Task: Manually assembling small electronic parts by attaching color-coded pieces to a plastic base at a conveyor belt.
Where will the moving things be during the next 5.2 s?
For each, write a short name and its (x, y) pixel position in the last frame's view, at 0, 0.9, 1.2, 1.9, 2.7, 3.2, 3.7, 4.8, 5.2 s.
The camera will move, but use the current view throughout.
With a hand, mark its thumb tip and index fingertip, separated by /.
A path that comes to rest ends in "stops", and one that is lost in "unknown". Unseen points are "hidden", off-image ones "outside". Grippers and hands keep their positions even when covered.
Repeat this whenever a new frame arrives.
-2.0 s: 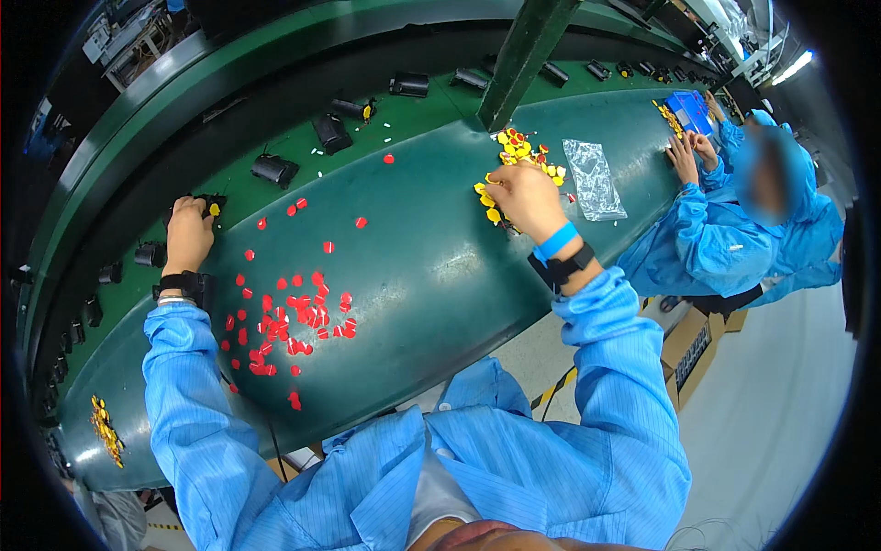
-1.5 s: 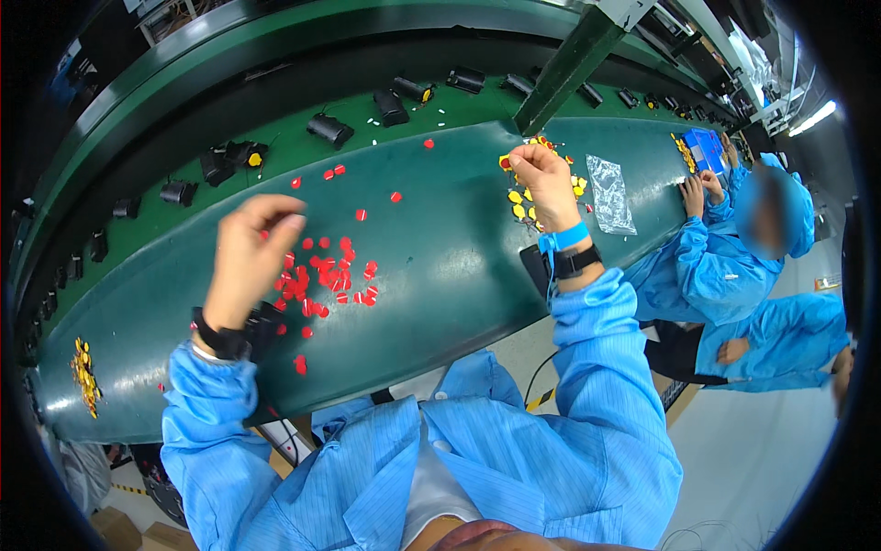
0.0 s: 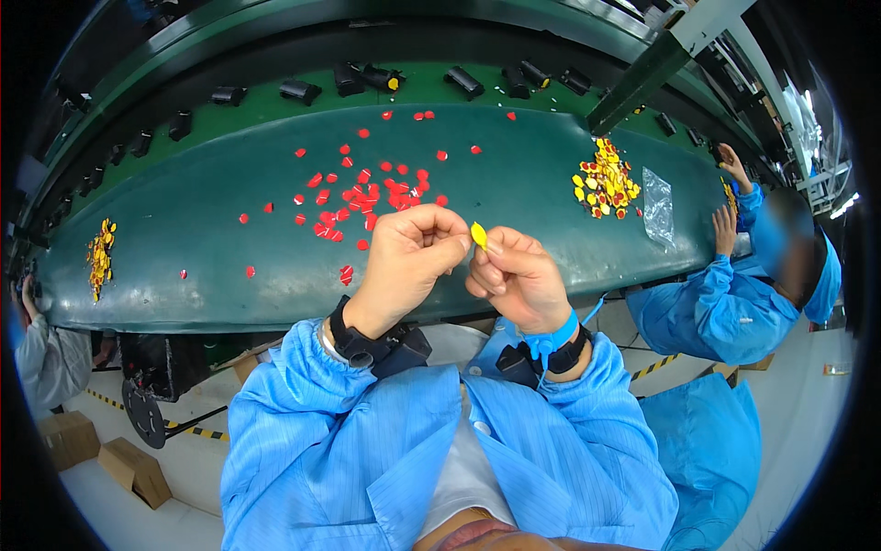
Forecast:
black plastic housing: (229, 95) (229, 95) (245, 90) (357, 119) (469, 249) (464, 248) (455, 249) (449, 244) (450, 221)
yellow adhesive cap: (478, 234) (574, 189) (538, 167) (448, 201) (460, 255) (462, 255) (454, 256) hidden hidden
left hand: (462, 236)/(466, 234) (226, 123)/(233, 119) (238, 90)/(235, 112) (363, 165)/(366, 166) (442, 283)/(435, 259) (442, 282)/(440, 259) (435, 283)/(435, 261) (451, 267)/(430, 264) (449, 238)/(431, 244)
right hand: (495, 239)/(488, 257) (584, 205)/(580, 214) (558, 193)/(555, 202) (460, 195)/(461, 208) (479, 265)/(481, 272) (483, 259)/(489, 267) (472, 263)/(475, 269) (453, 276)/(466, 284) (454, 253)/(456, 257)

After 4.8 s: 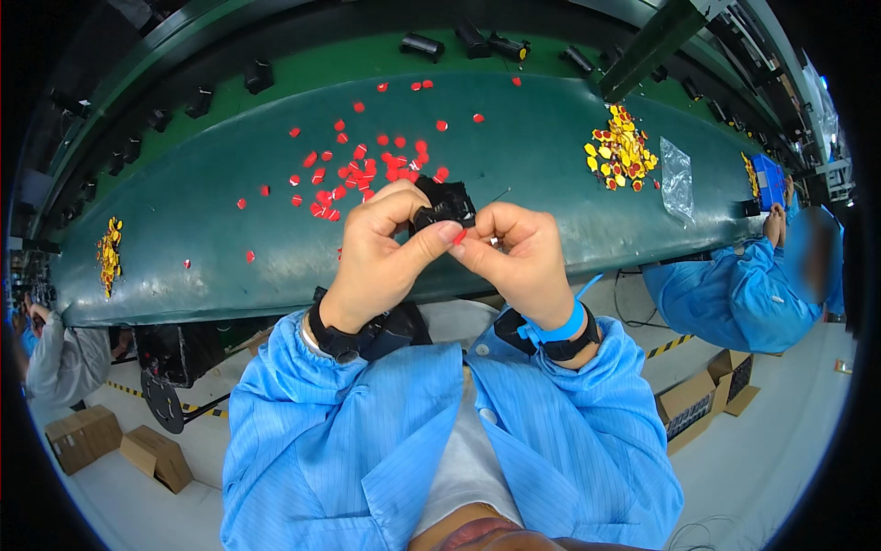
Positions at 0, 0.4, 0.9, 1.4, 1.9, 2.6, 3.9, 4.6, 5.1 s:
black plastic housing: (443, 204) (444, 182) (347, 38) (357, 47) stops
yellow adhesive cap: hidden hidden hidden hidden hidden (590, 164) (558, 202) (546, 209) (512, 183)
left hand: (453, 233)/(431, 231) (453, 204)/(434, 210) (352, 51)/(342, 44) (322, 134)/(369, 104) (272, 158)/(269, 143) (249, 208)/(250, 200) (213, 236)/(208, 220) (219, 263)/(217, 240) (370, 233)/(377, 216)
right hand: (456, 244)/(470, 252) (458, 220)/(461, 224) (598, 160)/(601, 153) (590, 157)/(598, 145) (596, 152)/(598, 153) (616, 159)/(613, 151) (585, 189)/(581, 184) (570, 196)/(567, 192) (545, 199)/(541, 187)

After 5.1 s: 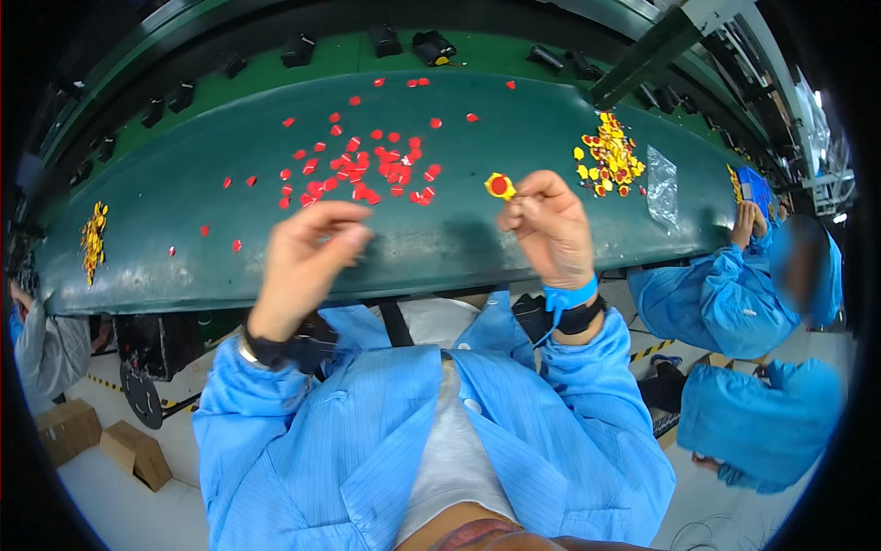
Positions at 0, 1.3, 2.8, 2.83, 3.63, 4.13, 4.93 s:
black plastic housing: (231, 65) (231, 65) (320, 22) (335, 19) (460, 195) (435, 195) (311, 38)
yellow adhesive cap: (500, 186) (469, 226) (539, 153) (533, 152) (460, 207) (429, 209) (359, 59)
left hand: (354, 230)/(361, 213) (435, 207)/(438, 204) (318, 42)/(309, 44) (334, 54)/(327, 51) (437, 234)/(436, 213) (441, 222)/(423, 228) (319, 56)/(305, 56)
right hand: (532, 204)/(528, 191) (484, 232)/(478, 237) (552, 172)/(548, 177) (545, 171)/(542, 177) (475, 214)/(477, 222) (448, 227)/(457, 236) (599, 154)/(604, 156)

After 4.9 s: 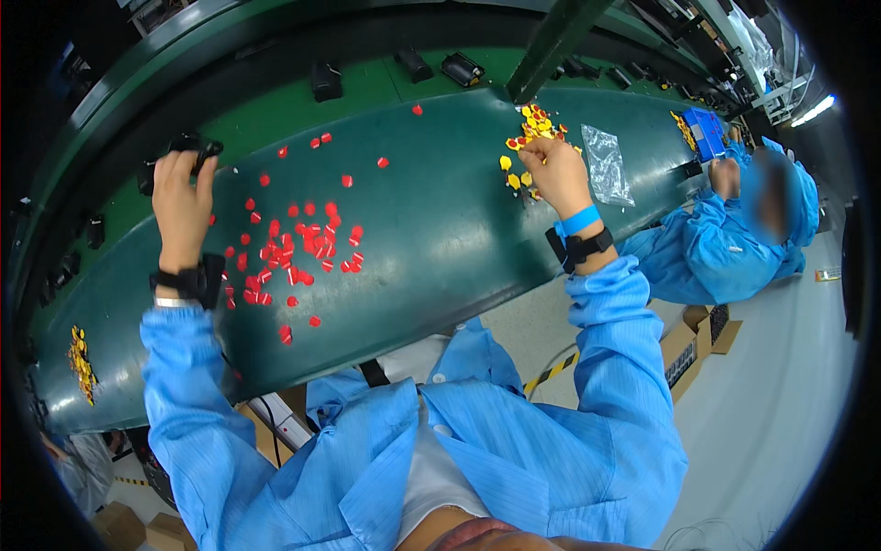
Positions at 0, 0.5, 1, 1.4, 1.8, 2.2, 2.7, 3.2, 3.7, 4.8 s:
black plastic housing: (193, 149) (219, 102) (228, 109) stops
black plastic housing: hidden (103, 223) (103, 223) (103, 223) (103, 223) (103, 223) (103, 223) (125, 202) (207, 277) (319, 341)
yellow adhesive cap: (245, 151) (231, 110) stops
yellow adhesive cap: hidden (505, 147) (388, 223) (386, 280) (444, 296) (479, 265) (443, 216) (393, 203) (283, 273) (347, 329)
left hand: (210, 158)/(197, 162) (235, 117)/(231, 108) (380, 245)/(383, 221) (376, 278)/(377, 275) (384, 273)/(376, 269) (334, 331)/(332, 327) (168, 250)/(165, 244) (129, 186)/(128, 193) (261, 300)/(250, 289) (358, 347)/(340, 343)
right hand: (522, 156)/(529, 155) (515, 166)/(519, 164) (408, 222)/(398, 227) (405, 273)/(406, 278) (469, 283)/(466, 289) (499, 257)/(502, 267) (480, 221)/(482, 227) (451, 213)/(454, 223) (306, 268)/(311, 270) (369, 319)/(382, 318)

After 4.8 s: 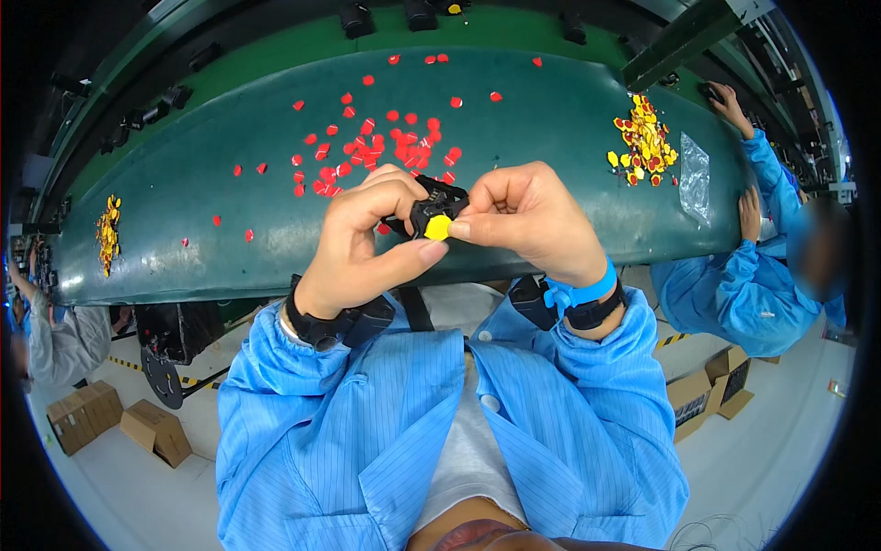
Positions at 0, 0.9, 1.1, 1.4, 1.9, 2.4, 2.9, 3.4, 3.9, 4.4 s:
black plastic housing: (435, 207) (394, 203) (381, 184) (388, 144) (294, 29) (316, 15) stops
yellow adhesive cap: (438, 227) (404, 220) (392, 205) (397, 173) (354, 89) (322, 24) stops
yellow adhesive cap: hidden hidden hidden hidden hidden hidden (499, 168) (477, 199) (462, 183) (577, 201)
left hand: (439, 252)/(421, 242) (414, 227)/(402, 221) (403, 218)/(392, 204) (397, 193)/(390, 174) (287, 45)/(290, 35) (313, 66)/(313, 48) (490, 179)/(493, 168) (454, 211)/(457, 197) (447, 191)/(449, 183) (418, 250)/(418, 240)
right hand: (459, 227)/(471, 232) (427, 221)/(430, 226) (417, 208)/(419, 211) (420, 190)/(421, 185) (644, 123)/(648, 118) (647, 106)/(650, 108) (510, 180)/(504, 170) (497, 199)/(489, 211) (478, 186)/(475, 197) (589, 209)/(580, 219)

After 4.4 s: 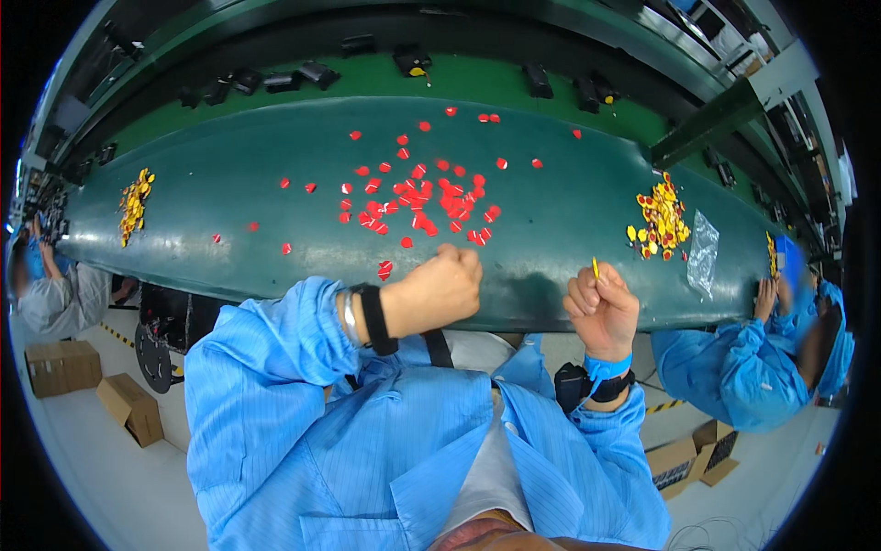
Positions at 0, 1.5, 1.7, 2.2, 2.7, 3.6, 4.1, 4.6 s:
black plastic housing: (282, 83) (282, 83) (282, 83) (282, 83) (282, 83) (282, 83) (382, 65) (514, 109)
yellow adhesive cap: (596, 269) (576, 261) (566, 267) (571, 269) (577, 261) (591, 254) (603, 268) (567, 241)
left hand: (445, 295)/(446, 286) (326, 246)/(339, 205) (315, 243)/(322, 197) (309, 284)/(337, 262) (308, 185)/(321, 149) (266, 151)/(249, 139) (372, 57)/(371, 74) (446, 161)/(449, 151)
right hand: (606, 277)/(597, 286) (585, 268)/(577, 278) (578, 273)/(572, 283) (583, 274)/(577, 284) (588, 268)/(585, 275) (600, 260)/(594, 266) (614, 274)/(608, 281) (583, 245)/(580, 250)

